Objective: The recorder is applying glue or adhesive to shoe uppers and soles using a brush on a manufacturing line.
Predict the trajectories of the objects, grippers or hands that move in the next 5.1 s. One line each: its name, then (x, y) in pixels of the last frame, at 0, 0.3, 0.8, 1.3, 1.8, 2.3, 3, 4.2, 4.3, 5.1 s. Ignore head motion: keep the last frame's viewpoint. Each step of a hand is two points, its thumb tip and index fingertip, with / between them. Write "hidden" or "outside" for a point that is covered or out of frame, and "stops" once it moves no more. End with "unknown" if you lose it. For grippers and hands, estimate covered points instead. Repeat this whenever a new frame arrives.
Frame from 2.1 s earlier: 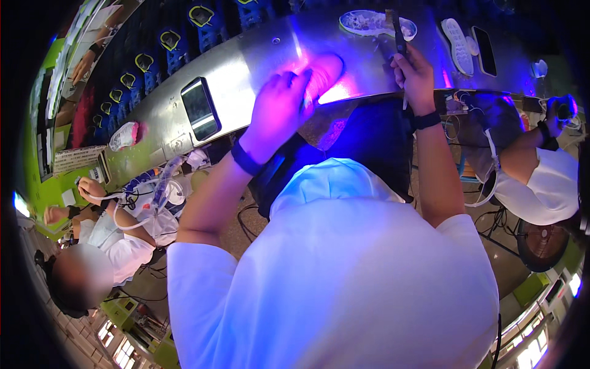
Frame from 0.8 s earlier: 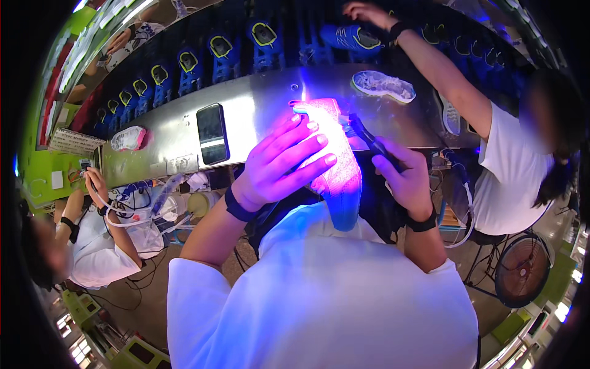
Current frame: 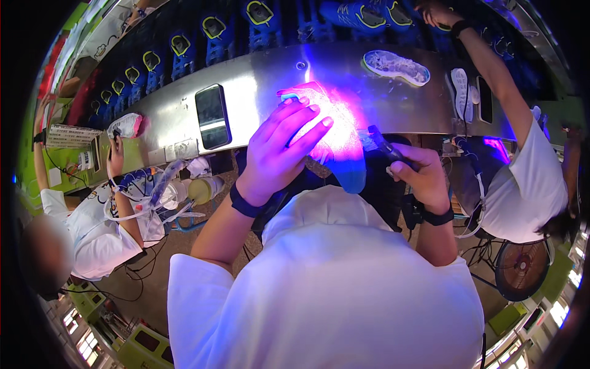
black-handled glue brush: (387, 149) (394, 154) (396, 145) (381, 118) (390, 120) (385, 134) (391, 143) (362, 108) (363, 106) (404, 120)
blue shoe upper with yellow trim: (334, 137) (342, 124) (327, 124) (319, 127) (344, 123) (338, 127) (318, 134) (292, 129) (293, 127) (328, 110)
left hand: (309, 141)/(335, 123) (316, 139)/(337, 108) (303, 136)/(315, 102) (319, 163)/(315, 116) (348, 156)/(339, 118) (335, 133)/(332, 123) (312, 118)/(323, 128) (282, 123)/(316, 133) (283, 123)/(319, 137) (308, 130)/(310, 89)
right hand: (392, 165)/(384, 146) (397, 172)/(391, 154) (402, 163)/(400, 140) (385, 142)/(383, 122) (396, 137)/(393, 119) (393, 154)/(388, 139) (400, 162)/(398, 138) (378, 124)/(370, 100) (377, 124)/(369, 100) (410, 140)/(410, 114)

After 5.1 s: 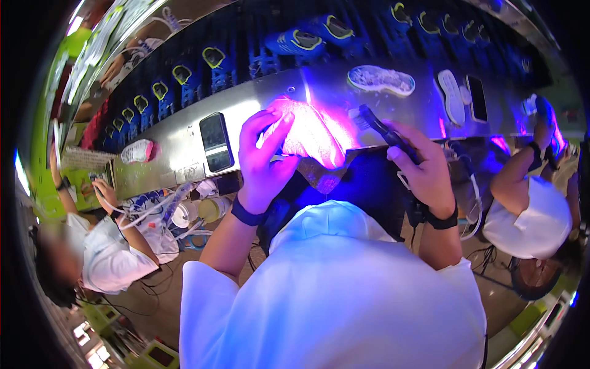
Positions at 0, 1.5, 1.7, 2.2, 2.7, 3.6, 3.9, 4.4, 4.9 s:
black-handled glue brush: (385, 133) (372, 171) (383, 171) (409, 141) (413, 124) (402, 117) (415, 123) (426, 115) (411, 123)
blue shoe upper with yellow trim: (307, 132) (314, 153) (324, 149) (279, 90) (227, 54) (226, 59) stops
blue shoe upper with yellow trim: (295, 42) (295, 42) (295, 42) (295, 42) (295, 42) (273, 36) (272, 35) (262, 47) (262, 47)
blue shoe upper with yellow trim: (332, 30) (332, 30) (332, 30) (332, 30) (332, 30) (332, 30) (332, 30) (312, 37) (328, 110)
left hand: (297, 152)/(292, 114) (299, 168)/(310, 143) (309, 167)/(320, 137) (290, 109)/(273, 77) (242, 42)/(232, 47) (285, 53)/(273, 25) (294, 48)/(282, 16) (321, 58)/(313, 29) (327, 134)/(322, 94)
right hand: (393, 151)/(391, 125) (386, 190)/(377, 161) (395, 191)/(389, 162) (410, 159)/(411, 138) (410, 142)/(411, 127) (401, 136)/(401, 122) (414, 139)/(415, 125) (425, 134)/(427, 118) (411, 144)/(411, 120)

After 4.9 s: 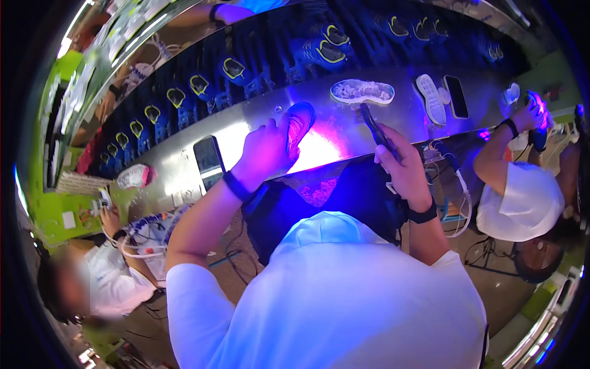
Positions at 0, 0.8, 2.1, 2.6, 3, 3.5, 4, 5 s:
black-handled glue brush: (376, 131) (356, 135) (362, 167) (369, 171) (379, 174) (357, 153) (358, 135) (371, 174)
blue shoe upper with yellow trim: (295, 129) (317, 182) (302, 171) (318, 160) (323, 157) (300, 164) (317, 156) (310, 159)
left hand: (298, 153)/(289, 115) (303, 187)/(313, 175) (286, 175)/(301, 162) (300, 173)/(311, 144) (302, 172)/(309, 141) (301, 188)/(293, 153) (324, 188)/(313, 153) (314, 166)/(314, 154)
right hand: (378, 152)/(376, 128) (366, 151)/(357, 121) (370, 182)/(358, 156) (376, 189)/(366, 166) (381, 188)/(375, 164) (366, 171)/(356, 146) (364, 152)/(356, 127) (375, 188)/(364, 165)

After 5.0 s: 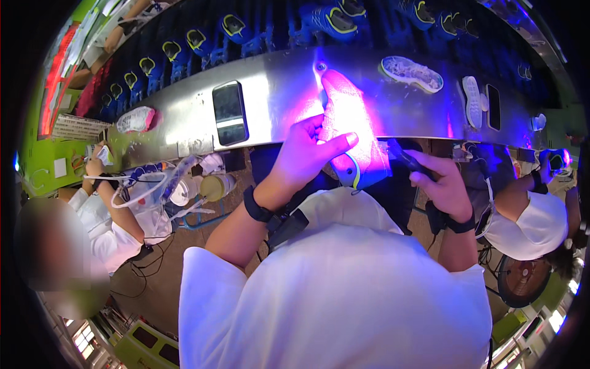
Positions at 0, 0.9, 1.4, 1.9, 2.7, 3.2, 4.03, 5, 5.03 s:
black-handled glue brush: (408, 161) (418, 144) (417, 147) (389, 127) (408, 143) (417, 143) (386, 113) (423, 108) (421, 107)
blue shoe upper with yellow trim: (352, 131) (358, 126) (343, 123) (325, 135) (353, 134) (352, 120) (330, 101) (222, 29) (222, 29)
blue shoe upper with yellow trim: (332, 21) (332, 21) (332, 21) (332, 21) (332, 21) (332, 21) (332, 21) (270, 22) (270, 22)
left hand: (355, 141)/(352, 125) (366, 129)/(350, 106) (342, 114)/(340, 108) (308, 122)/(324, 128) (333, 124)/(368, 136) (348, 122)/(338, 93) (315, 121)/(318, 81) (302, 28)/(279, 4) (312, 37)/(290, 11)
right hand: (410, 176)/(403, 149) (426, 161)/(421, 136) (426, 161)/(418, 134) (410, 145)/(397, 115) (408, 154)/(405, 131) (426, 160)/(424, 132) (395, 129)/(391, 102) (424, 124)/(425, 106) (421, 122)/(422, 104)

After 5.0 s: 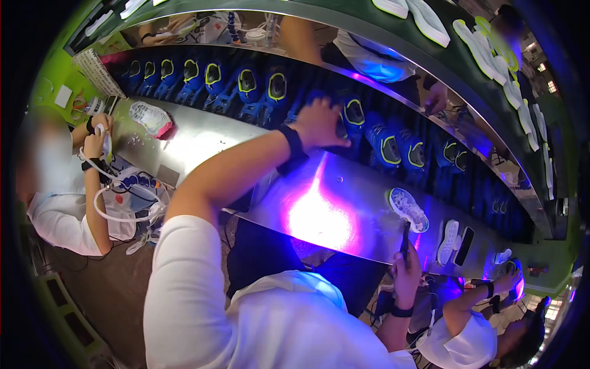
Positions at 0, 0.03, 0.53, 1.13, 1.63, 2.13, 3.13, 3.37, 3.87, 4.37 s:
black-handled glue brush: (405, 242) (403, 240) (406, 240) (413, 250) (411, 251) (400, 265) (396, 279) (393, 278) (383, 286) (392, 270)
blue shoe upper with yellow trim: (316, 111) (316, 111) (308, 95) (301, 98) stops
blue shoe upper with yellow trim: (353, 115) (353, 115) (353, 115) (327, 104) (362, 206) (361, 292) (377, 265) (369, 262) (357, 255) (352, 248)
left hand: (338, 129)/(331, 94) (342, 142)/(336, 105) (312, 113)/(316, 78) (336, 97)/(328, 91) (350, 222)/(352, 186) (347, 286)/(364, 292) (351, 255)/(380, 254) (343, 256)/(374, 251) (328, 252)/(356, 239) (331, 257)/(347, 232)
right hand: (400, 255)/(407, 240) (398, 253)/(405, 237) (401, 254)/(409, 239) (406, 262)/(413, 251) (405, 262)/(416, 245) (398, 279)/(408, 257) (394, 293)/(398, 273) (390, 292)/(394, 272) (376, 297)/(382, 277) (394, 284)/(399, 264)

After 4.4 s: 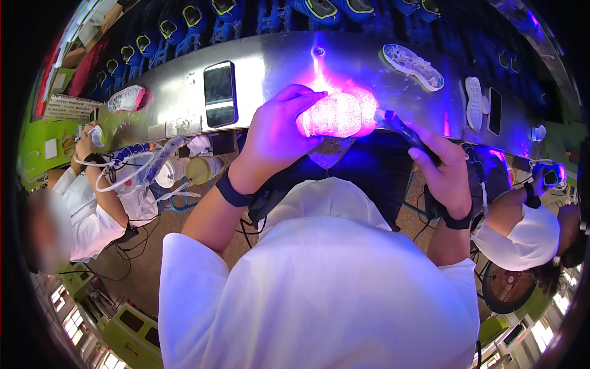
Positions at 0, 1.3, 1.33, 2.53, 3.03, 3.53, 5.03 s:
black-handled glue brush: (406, 133) (376, 143) (377, 143) (401, 127) (392, 134) (373, 111) (441, 111)
blue shoe upper with yellow trim: (339, 113) (327, 127) (327, 125) (334, 120) (326, 130) (318, 96) (222, 13)
blue shoe upper with yellow trim: (315, 8) (315, 8) (315, 8) (315, 8) (315, 8) (315, 8) outside
left hand: (319, 135)/(324, 96) (329, 140)/(328, 119) (328, 139)/(328, 115) (307, 104)/(326, 106) (300, 119)/(335, 143) (300, 86)/(317, 69) (284, 5)/outside
right hand: (414, 153)/(411, 123) (385, 160)/(379, 132) (387, 161)/(380, 134) (414, 147)/(405, 116) (389, 147)/(385, 119) (374, 127)/(374, 103) (438, 132)/(442, 114)

